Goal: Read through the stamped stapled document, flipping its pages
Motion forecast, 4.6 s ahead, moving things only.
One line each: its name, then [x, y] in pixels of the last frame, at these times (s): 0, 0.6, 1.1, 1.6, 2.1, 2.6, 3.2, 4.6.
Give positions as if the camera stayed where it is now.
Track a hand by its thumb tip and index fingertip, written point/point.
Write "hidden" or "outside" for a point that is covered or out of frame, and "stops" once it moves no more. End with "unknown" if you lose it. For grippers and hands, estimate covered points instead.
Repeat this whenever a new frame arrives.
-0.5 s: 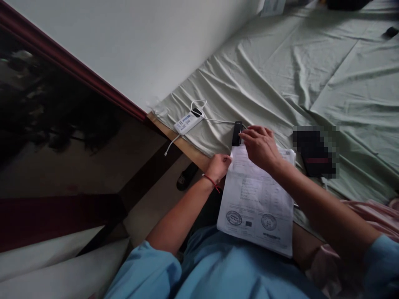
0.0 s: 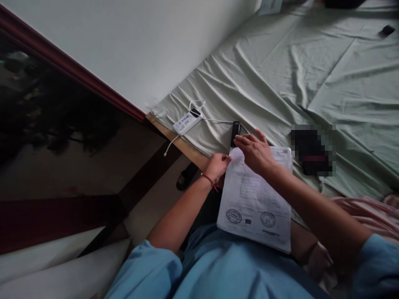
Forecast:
stamped stapled white document: [257, 198] [254, 201] [255, 185] [256, 180] [260, 172] [262, 167] [260, 167] [258, 168]
left hand: [232, 157]/[233, 162] [228, 170]/[227, 171] [230, 169]/[234, 164] [234, 169]/[237, 167] [230, 167]/[233, 176] [230, 163]/[226, 174] [229, 162]/[225, 172] [227, 162]/[225, 170]
right hand: [245, 147]/[231, 143] [301, 169]/[302, 157] [288, 171]/[278, 162] [290, 171]/[277, 166] [290, 171]/[281, 171] [291, 171]/[288, 174] [292, 171]/[292, 175] [286, 173]/[287, 177]

